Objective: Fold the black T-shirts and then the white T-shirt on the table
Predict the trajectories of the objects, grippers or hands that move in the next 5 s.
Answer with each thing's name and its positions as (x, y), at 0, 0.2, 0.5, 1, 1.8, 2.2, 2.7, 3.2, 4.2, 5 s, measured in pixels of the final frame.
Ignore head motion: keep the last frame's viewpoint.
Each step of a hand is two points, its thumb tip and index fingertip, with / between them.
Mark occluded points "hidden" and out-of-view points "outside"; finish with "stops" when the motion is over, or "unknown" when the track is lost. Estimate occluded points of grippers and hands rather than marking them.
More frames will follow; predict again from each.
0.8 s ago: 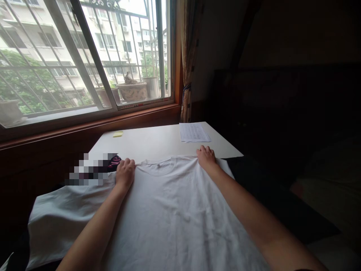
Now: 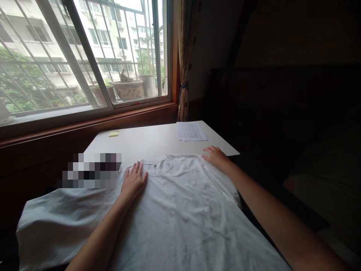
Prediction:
white T-shirt: (172, 211) (173, 211) (174, 212) (174, 212) (174, 213) (173, 212) (169, 215) (168, 217) (169, 213) (170, 211)
right hand: (203, 156)/(203, 150) (212, 161)/(211, 156) (223, 168)/(225, 166) (233, 154)/(236, 155) (229, 143)/(227, 145) (171, 171)/(169, 163) (168, 170)/(169, 159) (174, 166)/(177, 157) (176, 164)/(173, 157) (172, 167)/(170, 159)

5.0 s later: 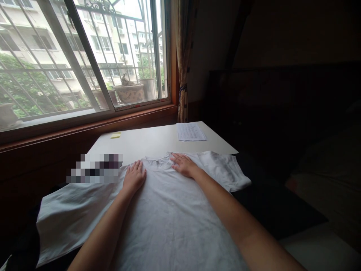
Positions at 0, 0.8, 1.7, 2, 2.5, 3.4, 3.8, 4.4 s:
white T-shirt: (171, 209) (170, 210) (173, 213) (172, 214) stops
left hand: (145, 170)/(143, 162) (140, 170)/(137, 162) (140, 186)/(137, 175) (129, 185)/(125, 175) stops
right hand: (172, 166)/(170, 159) (185, 160)/(186, 149) (192, 167)/(193, 158) (192, 167)/(194, 158) (228, 158)/(232, 153) (225, 152)/(226, 148) (191, 174)/(190, 172) (187, 175)/(187, 164)

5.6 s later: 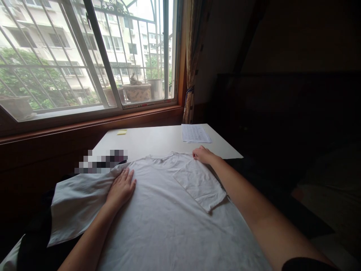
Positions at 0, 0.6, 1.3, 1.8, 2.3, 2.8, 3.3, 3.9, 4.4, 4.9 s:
white T-shirt: (170, 212) (169, 212) (170, 210) (169, 211) (169, 210) (167, 207) (166, 204) (166, 203) stops
left hand: (134, 180)/(132, 171) (134, 180)/(132, 171) (147, 181)/(150, 175) (180, 177)/(178, 174) (174, 176)/(178, 170) (187, 168)/(189, 163) (199, 164)/(201, 159) (197, 163)/(199, 159) (200, 160)/(200, 154) (197, 155)/(195, 149)

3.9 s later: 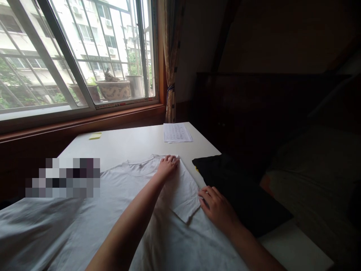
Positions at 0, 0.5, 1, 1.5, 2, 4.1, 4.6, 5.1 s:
white T-shirt: (144, 214) (144, 212) (143, 211) (144, 210) (144, 211) (135, 232) stops
left hand: (177, 165)/(180, 160) (180, 162)/(181, 155) (178, 156)/(176, 149) (179, 157)/(180, 150) (185, 170)/(185, 161) outside (33, 210)/(35, 205) (69, 267)/(79, 240)
right hand: (203, 198)/(198, 196) (202, 198)/(198, 196) (202, 198)/(199, 196) (200, 199)/(196, 191) (196, 211)/(188, 195) (193, 218)/(184, 218) (152, 224)/(146, 220) (122, 203)/(128, 187)

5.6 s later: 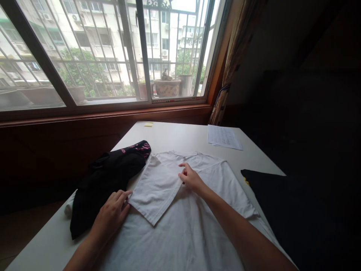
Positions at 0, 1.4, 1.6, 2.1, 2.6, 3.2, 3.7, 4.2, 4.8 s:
white T-shirt: (180, 212) (176, 202) (177, 203) (178, 204) (178, 205) (179, 204) (184, 210) (184, 208) (185, 200)
left hand: (129, 204)/(133, 194) (128, 205)/(131, 203) (130, 203)/(132, 203) (137, 209)/(142, 193) (141, 207)/(145, 193) (158, 168)/(157, 160) (158, 166)/(156, 159) (159, 162)/(157, 156) (162, 156)/(159, 150)
right hand: (181, 174)/(179, 167) (149, 157)/(151, 156) (151, 160)/(151, 157) (147, 165)/(147, 158) (146, 163)/(147, 156) (191, 158)/(188, 156) (217, 171)/(218, 167) (218, 169)/(221, 163) (216, 163)/(221, 158)

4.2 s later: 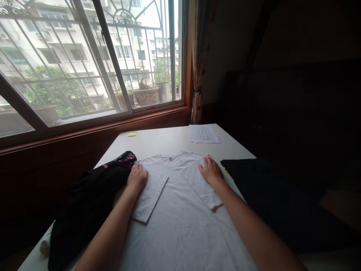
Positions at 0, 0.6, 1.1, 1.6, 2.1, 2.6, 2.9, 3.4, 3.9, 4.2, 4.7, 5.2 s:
white T-shirt: (175, 210) (176, 202) stops
left hand: (145, 170)/(143, 164) (147, 164)/(144, 158) (150, 163)/(145, 157) (150, 163)/(144, 157) (150, 163)/(144, 157) (152, 167)/(151, 159) (157, 185)/(156, 174) (152, 206)/(153, 189) (149, 226)/(150, 203) (144, 224)/(144, 202) (135, 217)/(135, 199) (155, 184)/(153, 173)
right hand: (201, 164)/(203, 158) (199, 159)/(203, 154) (198, 158)/(202, 152) (196, 160)/(201, 153) (186, 178)/(189, 167) (187, 180)/(189, 168) stops

